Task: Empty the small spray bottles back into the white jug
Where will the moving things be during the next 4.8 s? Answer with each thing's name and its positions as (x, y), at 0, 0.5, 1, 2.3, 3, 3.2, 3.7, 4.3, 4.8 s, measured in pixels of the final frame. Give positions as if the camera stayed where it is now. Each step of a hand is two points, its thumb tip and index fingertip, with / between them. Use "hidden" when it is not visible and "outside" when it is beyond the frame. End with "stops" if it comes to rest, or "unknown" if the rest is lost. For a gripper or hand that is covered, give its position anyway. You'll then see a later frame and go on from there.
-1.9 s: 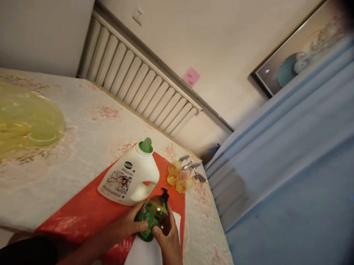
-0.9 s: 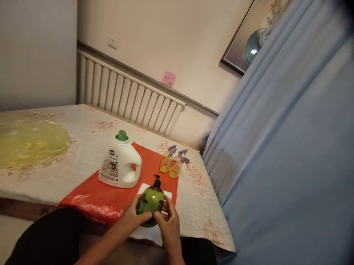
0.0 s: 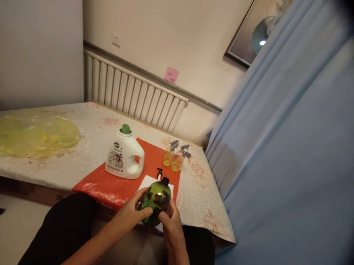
green plastic soap bottle: (156, 202) (154, 201) (153, 202) (148, 203) (153, 205) (152, 207) (149, 199) stops
left hand: (153, 207)/(153, 189) (154, 209)/(152, 188) (153, 208)/(151, 190) (148, 209)/(146, 191) (141, 194)/(153, 197) (141, 196)/(159, 206) (141, 199)/(145, 188) (145, 206)/(143, 195) (144, 208)/(149, 193)
right hand: (162, 213)/(160, 192) (160, 213)/(160, 190) (157, 215)/(159, 191) (150, 210)/(156, 189) (161, 207)/(162, 190) (159, 212)/(161, 189) (152, 205)/(157, 190) (149, 207)/(155, 194) (150, 210)/(158, 189)

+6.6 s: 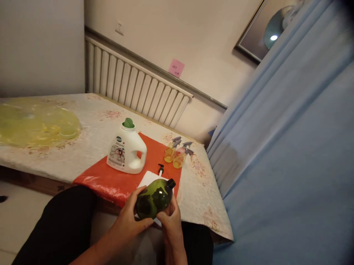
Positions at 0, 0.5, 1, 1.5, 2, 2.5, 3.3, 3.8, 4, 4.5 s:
left hand: (150, 215)/(145, 187) (150, 212)/(145, 188) (141, 195)/(161, 205) (143, 195)/(160, 199) (141, 196)/(156, 200) (142, 195)/(159, 204) (151, 212)/(145, 190) (148, 211)/(147, 191) stops
right hand: (156, 214)/(165, 187) (158, 212)/(166, 185) (167, 205)/(163, 188) (163, 207)/(163, 187) (163, 206)/(160, 186) (162, 206)/(160, 187) (158, 203)/(164, 189) (159, 205)/(162, 191) (158, 206)/(161, 190) (154, 210)/(160, 189)

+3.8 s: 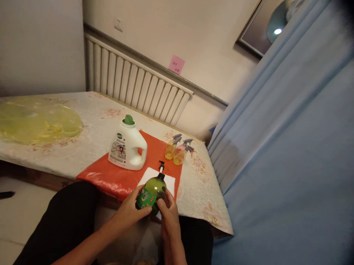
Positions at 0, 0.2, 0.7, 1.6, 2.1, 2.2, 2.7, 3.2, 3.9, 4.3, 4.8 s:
green plastic soap bottle: (152, 194) (151, 195) (151, 196) (156, 196) (162, 194) (162, 194) (164, 191) (164, 191) (162, 189) (160, 189) (156, 191)
left hand: (149, 205)/(147, 186) (150, 207)/(149, 188) (150, 207)/(148, 189) (147, 207)/(150, 186) (148, 208)/(154, 189) (149, 206)/(154, 189) (151, 204)/(154, 187) (151, 206)/(154, 188) (148, 197)/(151, 186) stops
right hand: (159, 199)/(162, 186) (158, 200)/(161, 185) (154, 203)/(160, 184) (167, 196)/(161, 186) (176, 192)/(161, 188) (176, 192)/(160, 188) (177, 190)/(161, 185) (175, 190)/(162, 185) (176, 190)/(167, 182) (171, 191)/(167, 181) (164, 195)/(169, 182)

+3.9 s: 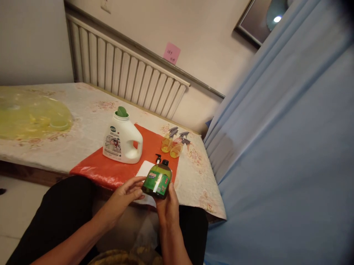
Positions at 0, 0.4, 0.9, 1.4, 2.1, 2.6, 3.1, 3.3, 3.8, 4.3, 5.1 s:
green plastic soap bottle: (158, 180) (156, 181) (152, 182) (150, 183) (150, 185) (150, 185) (150, 186) (150, 186) (150, 188) stops
left hand: (144, 188)/(147, 178) (143, 187)/(145, 178) (143, 188)/(146, 178) (143, 192)/(142, 177) (145, 192)/(144, 178) (145, 187)/(145, 178) (143, 185)/(147, 179) (143, 185)/(146, 178) (141, 183)/(145, 180) (139, 183)/(144, 182) (139, 183)/(142, 184)
right hand: (171, 181)/(163, 173) (167, 182)/(163, 173) (160, 186)/(165, 174) (156, 188)/(159, 175) (154, 190)/(157, 177) (154, 191)/(156, 179) (154, 193)/(156, 177) (154, 194)/(157, 177) (157, 196)/(154, 178) stops

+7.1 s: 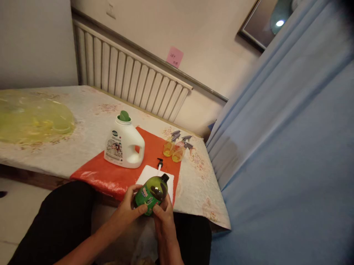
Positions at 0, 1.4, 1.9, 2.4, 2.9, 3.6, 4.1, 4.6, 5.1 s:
green plastic soap bottle: (151, 195) hidden (128, 166) (131, 164) (135, 159) (135, 157) (137, 158) stops
white jug with green spout: (124, 144) (109, 136) (104, 128) (122, 114) (150, 141) (156, 158) (154, 156) (156, 156) (157, 156)
right hand: (155, 206)/(159, 184) (133, 150)/(135, 145) (128, 140)/(130, 138) (149, 124)/(153, 125) (176, 141)/(177, 141) (180, 155)/(174, 152) (178, 152)/(173, 151) (180, 150)/(175, 151) (181, 150)/(176, 151)

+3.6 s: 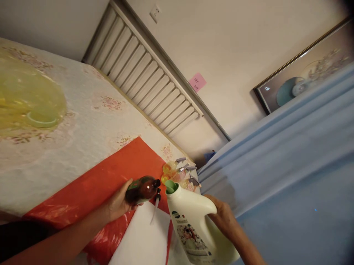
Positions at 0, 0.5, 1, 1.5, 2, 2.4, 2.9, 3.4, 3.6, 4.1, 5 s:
right hand: (207, 211)/(199, 202) (206, 205)/(198, 200) (208, 204)/(200, 201) (210, 203)/(202, 202) stops

